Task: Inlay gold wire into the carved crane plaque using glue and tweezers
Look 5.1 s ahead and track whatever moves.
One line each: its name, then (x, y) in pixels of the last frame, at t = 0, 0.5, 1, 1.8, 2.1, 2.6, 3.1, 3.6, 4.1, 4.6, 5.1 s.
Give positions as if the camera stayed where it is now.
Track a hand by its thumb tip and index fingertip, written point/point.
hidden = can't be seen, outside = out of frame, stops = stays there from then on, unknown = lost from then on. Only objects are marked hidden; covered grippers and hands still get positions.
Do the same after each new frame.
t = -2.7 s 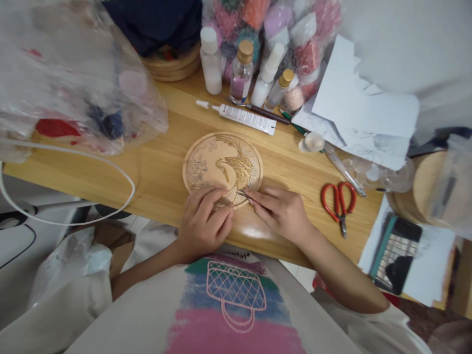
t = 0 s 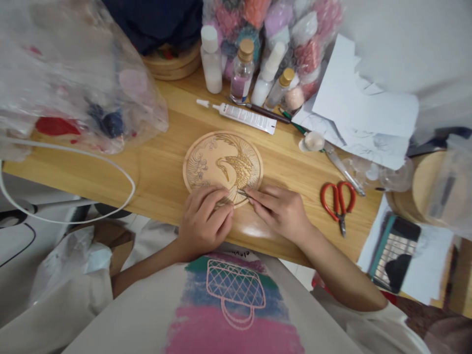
black metal tweezers: (252, 198) (252, 198) (253, 198) (280, 177) (287, 175) (299, 201) (303, 193) stops
left hand: (228, 209)/(232, 209) (227, 210)/(232, 208) (227, 209)/(231, 209) (226, 209)/(231, 202) (225, 212)/(234, 200) (217, 214)/(235, 195) (214, 225)/(236, 201) (216, 225)/(235, 201) (216, 221)/(233, 195) (215, 225)/(233, 201) (216, 225)/(234, 202)
right hand: (251, 200)/(244, 191) (251, 199)/(243, 191) (251, 200)/(244, 192) (273, 175)/(269, 166) (278, 167)/(276, 161) (290, 189)/(287, 183) stops

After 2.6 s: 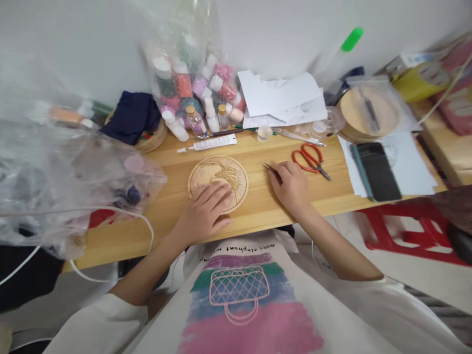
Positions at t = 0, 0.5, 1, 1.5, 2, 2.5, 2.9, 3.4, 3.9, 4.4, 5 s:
left hand: (231, 216)/(235, 195) (233, 225)/(239, 200) stops

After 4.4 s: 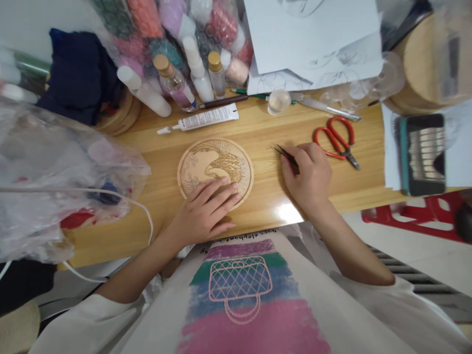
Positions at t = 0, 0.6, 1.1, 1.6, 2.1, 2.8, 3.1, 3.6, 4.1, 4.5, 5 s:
smartphone in a teal case: (423, 154) (423, 154) (423, 154) (422, 156) (428, 143) (425, 146) (425, 149) (435, 150) (428, 160) (427, 158) (428, 156)
left hand: (236, 222)/(240, 196) (234, 225)/(239, 195) (213, 203)/(219, 193) (206, 206)/(212, 198) (155, 180)/(160, 170) (147, 107)/(174, 108) (159, 113)/(180, 114) (162, 112)/(184, 116) (163, 110)/(185, 118) (164, 113)/(184, 116) (165, 119)/(184, 114)
right hand: (283, 156)/(282, 151) (283, 156)/(282, 151) (280, 158)/(280, 151) (429, 140)/outside (398, 143)/(459, 128) (410, 129)/(457, 130) (435, 143)/outside (411, 157)/outside (403, 187)/(464, 173) (407, 180)/(467, 165) (412, 168)/outside

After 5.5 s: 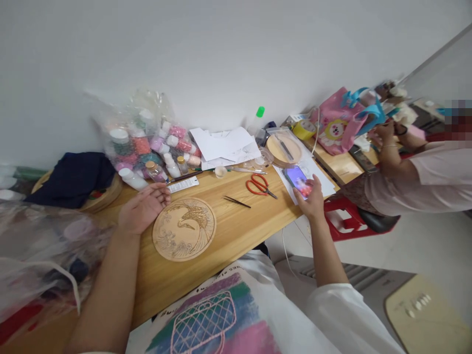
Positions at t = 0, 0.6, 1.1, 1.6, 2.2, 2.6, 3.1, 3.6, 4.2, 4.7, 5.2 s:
left hand: (151, 192)/(162, 187) (152, 192)/(162, 186) (152, 192)/(161, 187) (152, 191)/(161, 187) (148, 192)/(160, 185) (145, 190)/(160, 186) (144, 190)/(155, 188) (138, 184)/(152, 189) (145, 190)/(156, 187) (141, 183)/(154, 187) (141, 186)/(153, 189)
right hand: (292, 190)/(310, 174) (305, 192)/(322, 181) (319, 205)/(328, 193) (317, 204)/(327, 193) (309, 200)/(321, 188) (301, 190)/(313, 177) (294, 180)/(305, 163) stops

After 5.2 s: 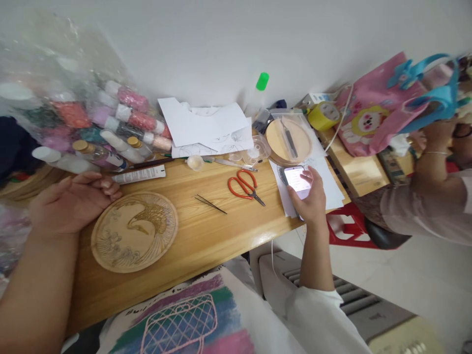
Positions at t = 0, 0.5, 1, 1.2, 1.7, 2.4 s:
left hand: (67, 174)/(91, 178) (69, 172)/(93, 176) (65, 169)/(93, 176) (69, 171)/(93, 177) (72, 184)/(99, 181) (94, 181)/(102, 181)
right hand: (288, 187)/(306, 166) (290, 188)/(310, 168) (295, 192)/(318, 174) (296, 192)/(319, 179) (226, 220)/(229, 208) (220, 214)/(225, 207)

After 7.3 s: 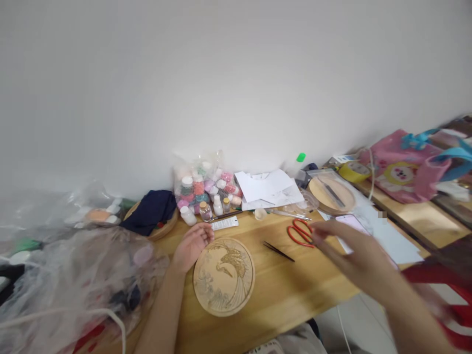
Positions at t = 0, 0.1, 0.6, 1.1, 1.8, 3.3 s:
right hand: (301, 243)/(297, 240) (290, 254)/(285, 249) (274, 256)/(271, 249) (271, 245)/(271, 245) stops

